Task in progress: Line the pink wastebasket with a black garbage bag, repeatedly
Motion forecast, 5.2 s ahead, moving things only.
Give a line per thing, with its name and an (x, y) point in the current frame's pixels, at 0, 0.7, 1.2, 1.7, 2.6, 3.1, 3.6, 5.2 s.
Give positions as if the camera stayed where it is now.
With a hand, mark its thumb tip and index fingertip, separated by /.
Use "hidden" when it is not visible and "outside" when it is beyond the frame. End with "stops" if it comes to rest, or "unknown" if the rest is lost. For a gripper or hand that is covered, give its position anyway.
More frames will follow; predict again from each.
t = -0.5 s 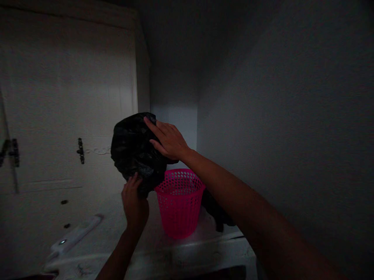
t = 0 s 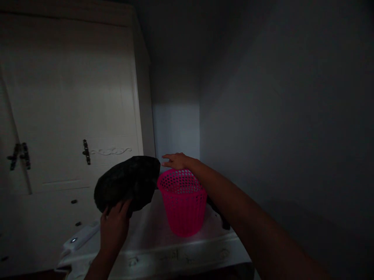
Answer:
large black garbage bag: (126, 185) (128, 210) stops
small black garbage bag: (220, 214) (222, 197) (224, 151) (183, 158) (188, 180) (189, 182) (188, 179) (184, 186)
left hand: (121, 214)/(131, 198) (175, 204)/(174, 185) (180, 199)/(182, 193) (178, 200)/(181, 194) (172, 173)/(179, 168) (176, 173)/(179, 170) (168, 169)/(175, 168) (129, 192)/(129, 186)
right hand: (161, 166)/(162, 158) (227, 199)/(222, 197) (233, 130)/(230, 127) (194, 144)/(190, 142) (197, 173)/(193, 171) (202, 176)/(197, 176) (197, 171)/(195, 174) (227, 183)/(219, 188)

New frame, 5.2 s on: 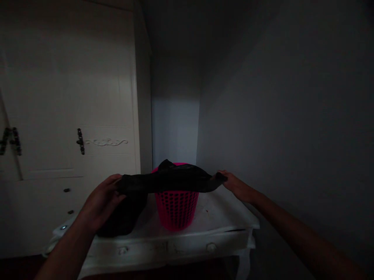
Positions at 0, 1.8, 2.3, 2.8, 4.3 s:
small black garbage bag: (174, 179) (176, 189) (181, 196) (186, 188) (188, 187)
left hand: (121, 183)/(122, 178) (162, 192)/(161, 190) (159, 203)/(159, 200) (169, 208)/(168, 202) (167, 211)/(170, 212)

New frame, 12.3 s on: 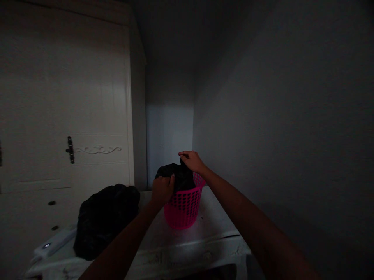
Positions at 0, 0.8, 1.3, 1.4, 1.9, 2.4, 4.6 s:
small black garbage bag: (177, 177) (177, 179) (175, 179) (176, 178) (176, 166) (178, 178) (176, 177)
left hand: (175, 176)/(175, 181) (155, 174)/(157, 180) (157, 168)/(157, 166) (160, 162)/(159, 157) (142, 153)/(143, 146) (168, 169)/(167, 166) (160, 161)/(158, 159)
right hand: (181, 156)/(178, 156) (199, 175)/(198, 170) (195, 172)/(194, 167) (193, 169)/(193, 165) (211, 156)/(214, 148) (192, 167)/(198, 151) (193, 171)/(189, 157)

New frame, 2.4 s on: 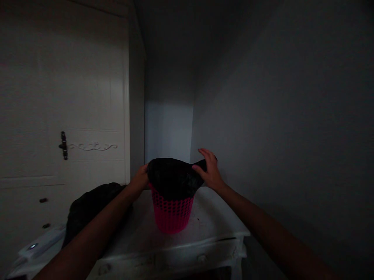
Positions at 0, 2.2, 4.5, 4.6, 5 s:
left hand: (165, 168)/(164, 165) (156, 159)/(155, 157) (177, 163)/(175, 170) unknown
right hand: (191, 167)/(196, 150) (191, 171)/(188, 156) (175, 161)/(169, 166) (169, 167)/(169, 165) (174, 168)/(178, 169)

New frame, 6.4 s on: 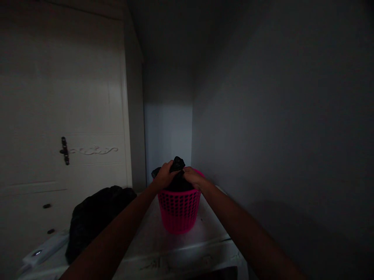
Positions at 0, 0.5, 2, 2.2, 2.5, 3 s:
small black garbage bag: (177, 179) (175, 180) hidden (220, 159) (218, 176) hidden
pink plastic wastebasket: (179, 205) (179, 205) (171, 198) (174, 199) stops
left hand: (180, 171)/(178, 168) (171, 162)/(171, 167) (169, 196)/(174, 191) (168, 198)/(173, 189) (164, 196)/(170, 191) (157, 221)/(157, 208)

